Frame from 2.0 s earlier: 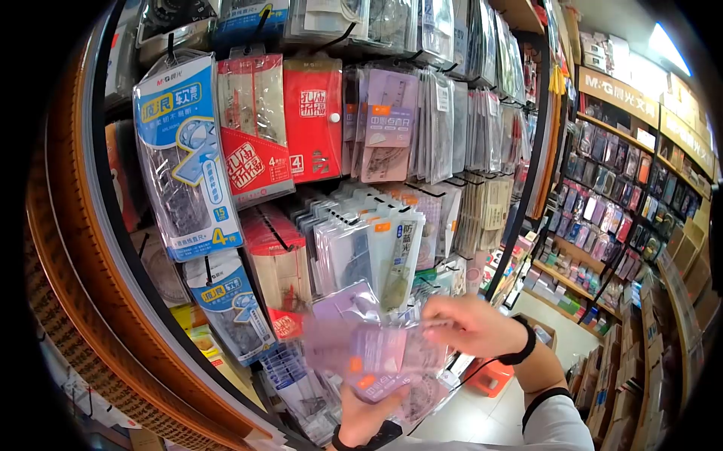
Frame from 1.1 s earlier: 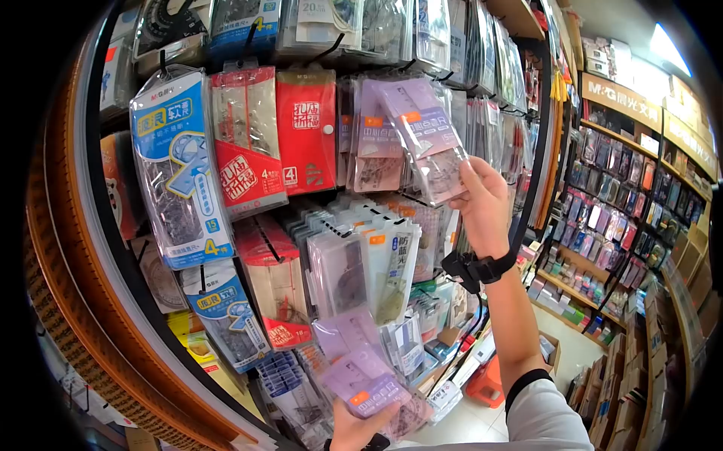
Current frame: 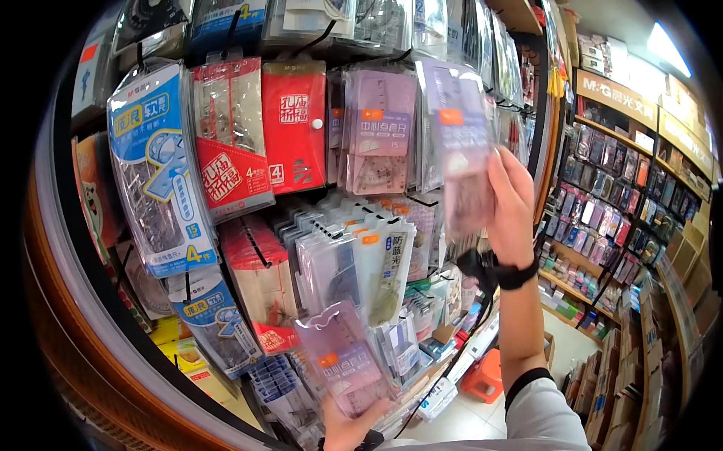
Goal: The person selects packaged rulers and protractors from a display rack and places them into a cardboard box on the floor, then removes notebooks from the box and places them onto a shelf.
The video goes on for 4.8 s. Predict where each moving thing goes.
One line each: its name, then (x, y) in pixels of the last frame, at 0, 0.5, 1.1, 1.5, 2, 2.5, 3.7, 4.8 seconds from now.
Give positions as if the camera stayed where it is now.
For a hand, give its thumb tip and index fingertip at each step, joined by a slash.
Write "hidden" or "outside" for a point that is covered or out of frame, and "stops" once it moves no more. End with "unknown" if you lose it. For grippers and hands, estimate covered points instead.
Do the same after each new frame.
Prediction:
purple ruler set pack: (461, 144) (400, 134) (422, 132) (434, 134) (431, 131) (391, 135) (391, 135) hidden
purple ruler set pack: (345, 361) (339, 364) (346, 362) (343, 363) (344, 365) (327, 369) (420, 128) (356, 130)
left hand: (386, 404)/(375, 379) (379, 407)/(365, 379) (383, 404)/(370, 377) (381, 405)/(367, 378) (382, 406)/(367, 379) (366, 404)/(358, 379) (363, 414)/(360, 393) (364, 435)/(368, 419)
right hand: (494, 155)/(474, 155) (435, 132)/(423, 144) (451, 129)/(438, 140) (472, 130)/(452, 135) (461, 124)/(445, 136) (369, 390)/(377, 357) (451, 124)/(448, 98) (356, 161)/(385, 105)

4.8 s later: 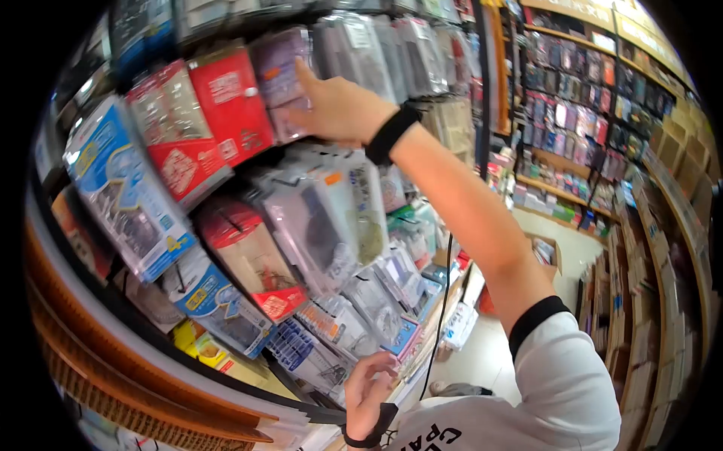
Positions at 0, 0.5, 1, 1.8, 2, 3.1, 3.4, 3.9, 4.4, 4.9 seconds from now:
purple ruler set pack: (285, 85) hidden hidden hidden hidden hidden hidden hidden (298, 78) (298, 78)
red ruler set pack: hidden hidden (485, 165) (485, 165) (487, 165) (518, 196) (551, 242) (534, 316) (468, 358) (293, 59)
red ruler set pack: hidden hidden hidden hidden hidden hidden hidden (556, 311) (517, 371) (359, 349)
left hand: (383, 373)/(383, 354) (530, 311)/(519, 284) (543, 286)/(541, 281) (496, 161)/(483, 157) (494, 165)/(479, 159) (530, 202)/(527, 204) (556, 246)/(552, 247) (553, 311)/(545, 314) (508, 362)/(495, 365) (403, 362)/(388, 353)
right hand: (293, 111)/(306, 54) (498, 310)/(482, 300) (597, 243)/(590, 246) (541, 178)/(539, 181) (545, 175)/(543, 176) (525, 194)/(523, 195) (548, 238)/(546, 240) (542, 307)/(537, 307) (488, 337)/(476, 336) (343, 42)/(321, 51)

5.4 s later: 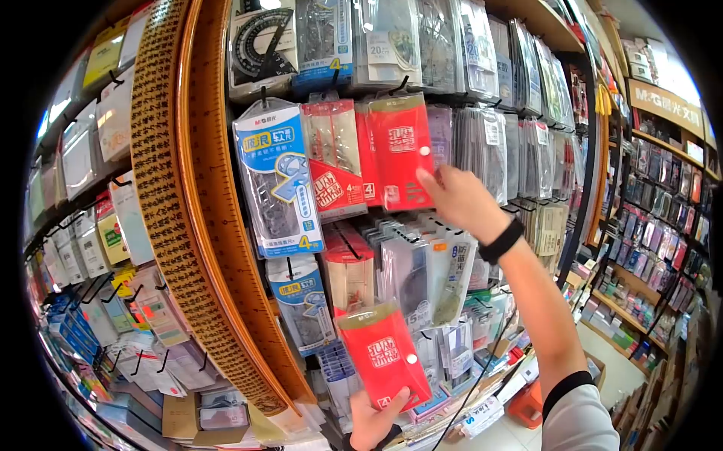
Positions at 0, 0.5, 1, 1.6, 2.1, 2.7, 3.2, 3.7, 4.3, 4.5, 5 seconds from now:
red ruler set pack: (402, 152) (378, 154) (378, 154) (378, 154) (378, 154) hidden hidden hidden hidden hidden hidden
red ruler set pack: (384, 356) (436, 199) (416, 155) (424, 146) (441, 141) (442, 199) hidden hidden hidden hidden hidden
left hand: (404, 391)/(400, 379) (425, 390)/(388, 351) (409, 398)/(384, 364) (406, 410)/(387, 379) (390, 420)/(378, 390) (411, 412)/(412, 397) (548, 398)/(545, 394) (570, 419)/(566, 423) (588, 407)/(586, 411) (592, 408)/(589, 412) (597, 411)/(595, 415)
right hand: (423, 177)/(440, 186) (452, 169)/(440, 157) (427, 127)/(422, 127) (432, 111)/(427, 112) (438, 108)/(435, 116) (439, 257)/(450, 245) (582, 437)/(581, 437) (617, 432)/(614, 442) outside outside outside

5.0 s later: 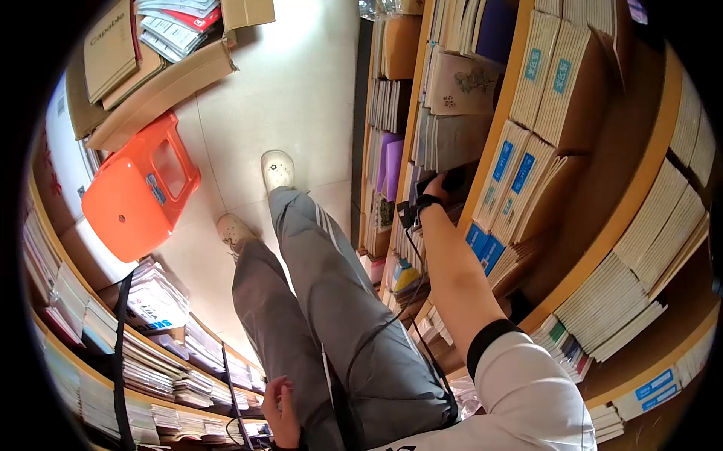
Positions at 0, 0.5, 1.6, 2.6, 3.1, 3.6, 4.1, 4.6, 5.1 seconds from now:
clear ruler set pack with red label: hidden hidden (160, 1) hidden hidden hidden outside outside outside
bunch of red and clear ruler packs: (177, 25) (177, 25) (183, 26) hidden hidden hidden outside outside outside
left hand: (283, 386)/(287, 381) (227, 406)/(233, 399) (153, 8)/(154, 15) unknown
right hand: (444, 173)/(448, 198) (329, 198)/(341, 179) (163, 4)/outside unknown

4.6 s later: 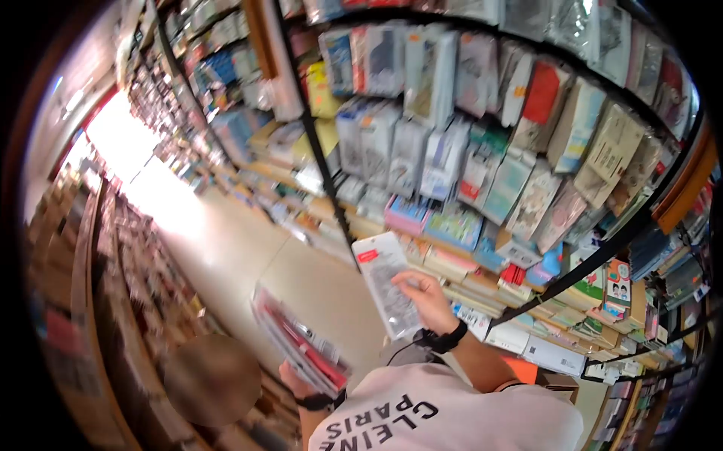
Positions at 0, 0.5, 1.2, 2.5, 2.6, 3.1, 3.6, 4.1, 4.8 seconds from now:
clear ruler set pack with red label: (390, 284) (418, 181) (497, 215) (404, 89) (401, 77) (446, 70) outside outside outside
bunch of red and clear ruler packs: (300, 342) (318, 251) (344, 205) (316, 204) (315, 204) (322, 208) (374, 190) (389, 162) (387, 158)
left hand: (287, 356)/(298, 338) (295, 242)/(314, 235) (330, 213)/(341, 215) (297, 207)/(315, 202) (296, 207)/(315, 203) (300, 207)/(325, 214) (347, 193)/(369, 201) (362, 157)/(382, 161) (358, 156)/(378, 154)
right hand: (400, 286)/(394, 282) (418, 189)/(420, 176) (486, 214)/(503, 207) (390, 94)/(404, 74) (391, 83)/(402, 64) (440, 72)/(452, 54) outside outside outside

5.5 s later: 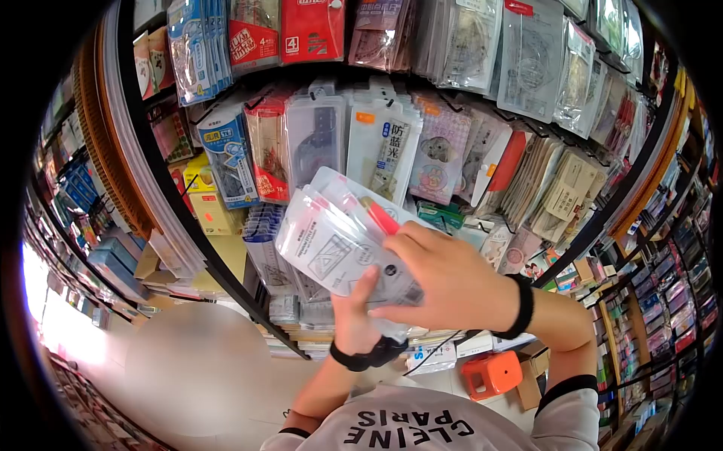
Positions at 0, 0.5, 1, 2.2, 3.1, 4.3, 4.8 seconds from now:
clear ruler set pack with red label: (350, 246) (418, 165) (586, 16) (536, 52) (536, 52) hidden hidden
clear ruler set pack with red label: hidden (366, 275) (361, 288) (344, 278) (635, 71) (529, 53) (529, 53)
clear ruler set pack with red label: hidden hidden hidden hidden (350, 290) (341, 287) (458, 168)
bunch of red and clear ruler packs: (378, 220) (403, 250) (400, 258) (385, 247) (389, 265) (375, 253) (359, 283)
left hand: (372, 272)/(362, 245) (391, 286)/(378, 258) (376, 293)/(365, 263) (374, 287)/(363, 257) (370, 305)/(350, 271) (375, 299)/(354, 269) (368, 301)/(343, 272)
right hand: (383, 289)/(394, 255) (460, 220)/(464, 193) (620, 78)/(608, 43) (407, 258)/(414, 214) (645, 143)/(649, 110) (413, 300)/(419, 249) (515, 192)/(523, 185)

